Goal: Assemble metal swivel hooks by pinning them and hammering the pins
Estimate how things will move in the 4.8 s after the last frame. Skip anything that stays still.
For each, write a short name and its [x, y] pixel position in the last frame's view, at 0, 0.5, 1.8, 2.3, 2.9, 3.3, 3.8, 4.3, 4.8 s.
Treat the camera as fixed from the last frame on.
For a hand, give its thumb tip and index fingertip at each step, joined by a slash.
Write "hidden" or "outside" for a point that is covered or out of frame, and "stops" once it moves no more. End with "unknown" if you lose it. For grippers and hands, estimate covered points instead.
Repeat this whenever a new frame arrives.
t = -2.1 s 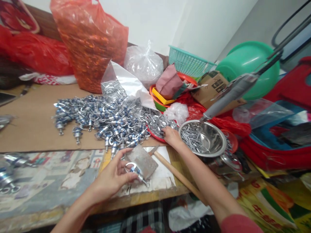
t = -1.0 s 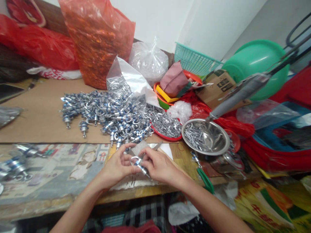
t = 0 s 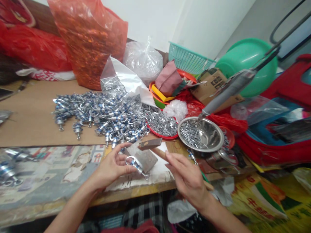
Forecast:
wooden-handled hammer: [168, 157] [174, 161] [180, 169] stops
silver and blue swivel hook: [138, 167] [138, 167] [140, 167] [142, 170] [144, 169] [140, 168] [139, 167] [139, 170] [139, 170]
left hand: [138, 167]/[132, 145] [138, 169]/[136, 158] [137, 164]/[140, 160] [138, 167]/[143, 164] [138, 162]/[139, 166] [138, 161]/[139, 164] [140, 163]/[134, 149] stops
right hand: [171, 168]/[162, 154] [173, 166]/[169, 154] [142, 161]/[142, 149] [145, 166]/[151, 156] [148, 178]/[142, 173] [146, 172]/[140, 168] [166, 134]/[161, 132] [163, 129]/[160, 128] [144, 165]/[142, 168]

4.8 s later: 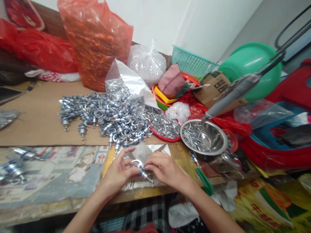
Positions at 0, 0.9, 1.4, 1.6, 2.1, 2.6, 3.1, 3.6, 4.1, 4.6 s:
wooden-handled hammer: [179, 168] [174, 163] [166, 154] [165, 156] [169, 160] [169, 160] [171, 164] [172, 164] [170, 178] [182, 170]
left hand: [143, 168]/[136, 150] [143, 167]/[137, 148] [143, 169]/[135, 148] [142, 169]/[135, 148] [143, 168]/[135, 148] [142, 168]/[135, 147] [143, 168]/[135, 148] [143, 168]/[135, 147] [144, 168]/[134, 147] [142, 166]/[142, 167]
right hand: [148, 166]/[146, 170] [174, 168]/[171, 160] [162, 154]/[159, 145] [163, 155]/[159, 146] [148, 166]/[147, 168] [142, 165]/[141, 167] [163, 156]/[163, 151] [178, 177]/[173, 159] [176, 186]/[168, 171] [166, 140]/[162, 138]

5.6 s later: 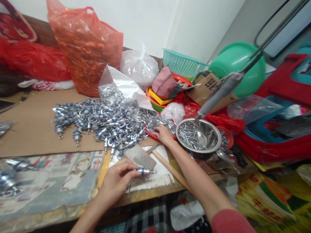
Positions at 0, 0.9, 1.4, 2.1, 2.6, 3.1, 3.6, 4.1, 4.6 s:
left hand: [139, 171]/[142, 171] [139, 174]/[143, 169] [139, 173]/[141, 172] [136, 176]/[139, 177] [140, 179]/[142, 180] [139, 176]/[143, 174] [139, 177]/[142, 176] [137, 175]/[138, 179] [139, 174]/[131, 156]
right hand: [154, 133]/[154, 131] [146, 169]/[142, 172] [148, 182]/[140, 180] [150, 186]/[143, 184] [153, 189]/[144, 186] [143, 171]/[141, 175] [143, 176]/[140, 175] [149, 183]/[140, 183] [151, 168]/[145, 161]

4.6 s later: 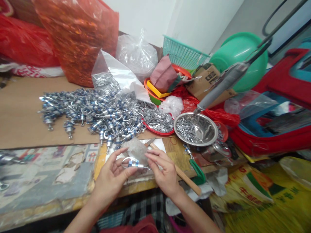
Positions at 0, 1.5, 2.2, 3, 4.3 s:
wooden-handled hammer: [176, 168] [176, 168] [176, 168] [167, 159] [168, 163]
silver and blue swivel hook: [136, 164] [131, 165] [129, 165] [129, 166] [124, 164]
left hand: [137, 166]/[128, 149] [131, 164]/[124, 152] stops
right hand: [150, 161]/[143, 154] [160, 126]/[157, 125] [136, 161]/[130, 161] [163, 158]/[162, 155] [135, 160]/[131, 163]

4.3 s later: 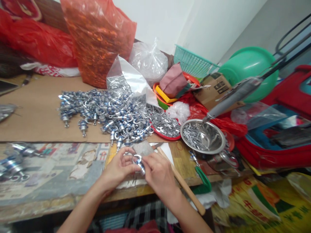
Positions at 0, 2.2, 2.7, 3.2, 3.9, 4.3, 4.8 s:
silver and blue swivel hook: [140, 165] [37, 168] stops
silver and blue swivel hook: [83, 126] [83, 126] [96, 131] [146, 159] [143, 158] [144, 162] [143, 165]
right hand: [145, 162]/[140, 164] [171, 147]/[168, 144] [164, 128]/[163, 128] [157, 138]/[152, 133] [150, 159]/[140, 149] [152, 167]/[145, 166] [153, 166]/[143, 164]

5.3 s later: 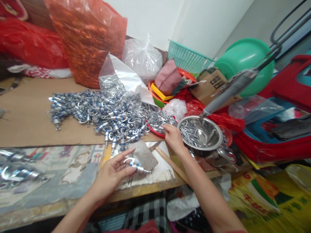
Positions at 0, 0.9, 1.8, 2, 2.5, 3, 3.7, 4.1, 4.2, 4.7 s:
wooden-handled hammer: [175, 168] [175, 168] [175, 168] [175, 168] [170, 161] [164, 177] [179, 170] stops
left hand: [137, 165]/[134, 149] [135, 165]/[131, 141] [136, 166]/[131, 141] [136, 165]/[131, 141] [136, 165]/[130, 141] [136, 166]/[130, 142] [137, 162]/[138, 163] [138, 164]/[142, 161] [138, 164]/[143, 159] [140, 165]/[143, 157]
right hand: [163, 133]/[158, 130] [142, 160]/[139, 162] [134, 159]/[128, 159] [133, 159]/[127, 159] [168, 161]/[167, 156] [167, 177]/[154, 163] [168, 135]/[165, 133] [167, 129]/[164, 130] [167, 129]/[165, 130] [142, 162]/[145, 157]

